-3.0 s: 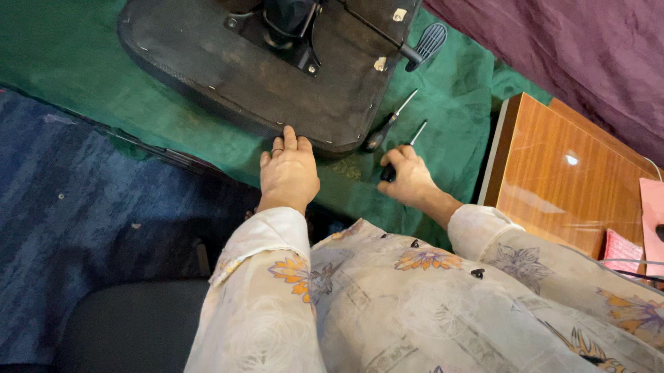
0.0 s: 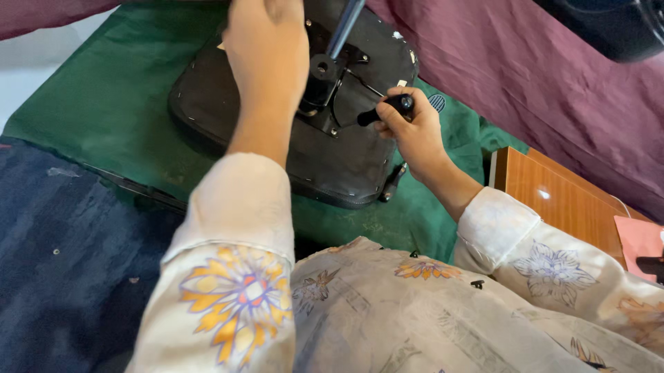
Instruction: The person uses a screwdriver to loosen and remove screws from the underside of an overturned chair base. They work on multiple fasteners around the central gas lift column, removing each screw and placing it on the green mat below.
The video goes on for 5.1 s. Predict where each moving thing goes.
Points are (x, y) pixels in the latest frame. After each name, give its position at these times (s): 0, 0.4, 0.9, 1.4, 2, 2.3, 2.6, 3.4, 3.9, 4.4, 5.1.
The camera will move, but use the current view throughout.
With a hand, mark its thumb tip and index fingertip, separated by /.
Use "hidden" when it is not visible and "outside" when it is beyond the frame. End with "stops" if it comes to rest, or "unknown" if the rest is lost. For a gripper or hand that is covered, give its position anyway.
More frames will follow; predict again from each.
black-handled screwdriver: (380, 113) (376, 125) (372, 126) (365, 124) (363, 125) (365, 127) (364, 128) (356, 117) (358, 120) (359, 119) (363, 121)
right hand: (383, 105)/(389, 94) (380, 117)/(388, 106) (374, 123)/(385, 105) (370, 121)/(380, 103) (369, 123)/(378, 105) (372, 126)/(381, 108) (369, 128)/(377, 109) (354, 122)/(363, 106) (357, 124)/(363, 106) (358, 126)/(359, 114) (362, 119)/(373, 107)

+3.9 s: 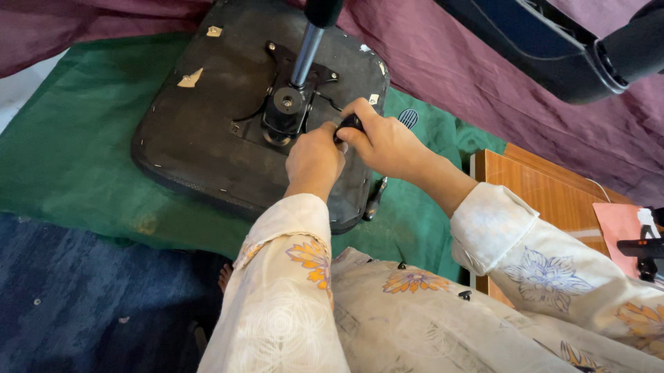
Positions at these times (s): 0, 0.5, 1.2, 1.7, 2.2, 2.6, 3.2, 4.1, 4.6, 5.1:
left hand: (343, 144)/(335, 133) (342, 147)/(333, 133) (349, 145)/(340, 129) (349, 146)/(341, 133) (341, 147)/(337, 131) (337, 142)/(340, 117) (353, 142)/(340, 128) (352, 144)/(342, 131) stops
right hand: (345, 133)/(349, 115) (347, 136)/(346, 122) (350, 127)/(359, 114) (354, 130)/(365, 122) (361, 126)/(372, 104) (354, 129)/(350, 107) (351, 132)/(353, 117) (351, 136)/(349, 119) (354, 146)/(346, 129) (354, 136)/(350, 121)

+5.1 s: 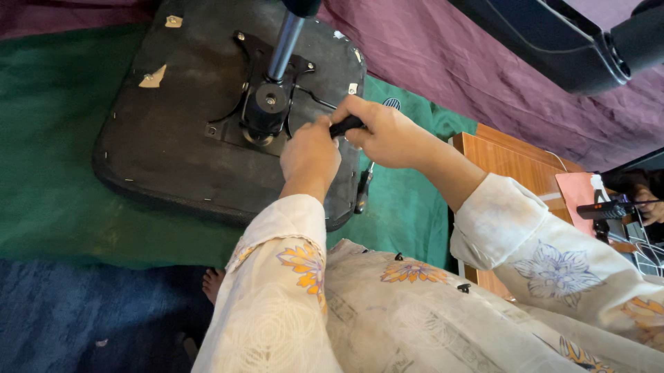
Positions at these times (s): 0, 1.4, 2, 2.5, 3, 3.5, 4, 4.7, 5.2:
right hand: (339, 132)/(334, 116) (345, 129)/(345, 114) (342, 132)/(338, 115) (345, 133)/(338, 115) (347, 129)/(348, 113) (348, 125)/(352, 110) (343, 125)/(349, 110) (339, 129)/(335, 115) (340, 143)/(336, 130)

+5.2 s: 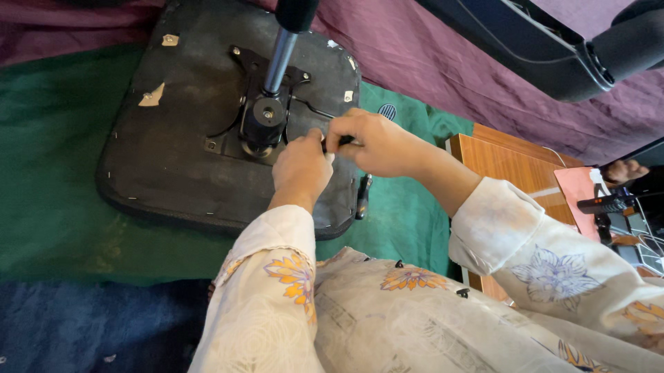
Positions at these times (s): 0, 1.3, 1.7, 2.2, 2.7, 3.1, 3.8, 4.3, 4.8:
black-handled screwdriver: (332, 142) (331, 131) (331, 129) (331, 129) (329, 131) (328, 128) (320, 132) stops
left hand: (331, 155)/(320, 139) (329, 150)/(318, 131) (331, 148)/(315, 134) (328, 151)/(313, 133) (326, 152)/(313, 132) (325, 151)/(314, 132) (320, 150)/(307, 130) stops
right hand: (331, 150)/(326, 137) (335, 133)/(335, 123) (330, 133)/(331, 122) (337, 139)/(338, 115) (328, 136)/(331, 123) (333, 135)/(330, 120) (324, 137)/(319, 129) (319, 126)/(324, 117) (316, 127)/(333, 119)

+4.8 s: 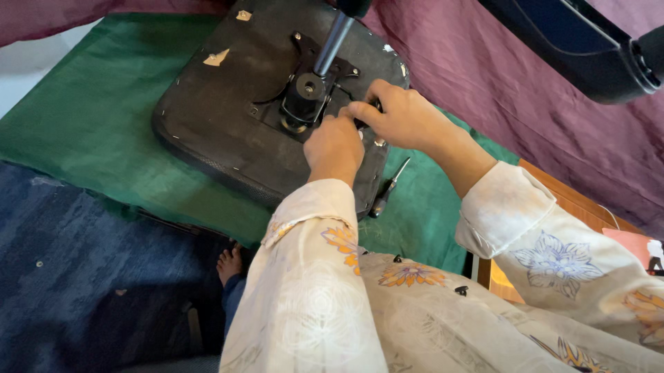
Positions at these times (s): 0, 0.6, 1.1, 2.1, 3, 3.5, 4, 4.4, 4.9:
right hand: (357, 110)/(373, 109) (376, 118)/(369, 102) (355, 116)/(353, 104) (373, 118)/(375, 102) (371, 116)/(378, 102) (371, 113)/(377, 106) (373, 106)/(377, 100) (374, 110)/(378, 94) (377, 107)/(383, 95)

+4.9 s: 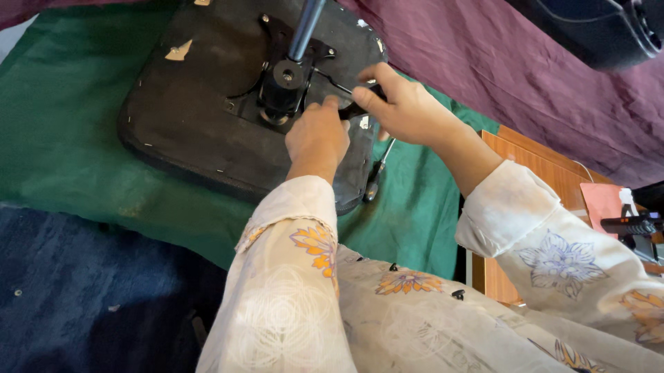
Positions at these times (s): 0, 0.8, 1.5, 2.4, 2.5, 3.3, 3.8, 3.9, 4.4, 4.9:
right hand: (360, 100)/(365, 85) (353, 113)/(357, 93) (350, 115)/(349, 97) (347, 112)/(344, 99) (344, 104)/(350, 82) (339, 108)/(358, 104) (344, 114)/(360, 103) (342, 115)/(356, 107) (346, 114)/(353, 108) (347, 114)/(352, 102)

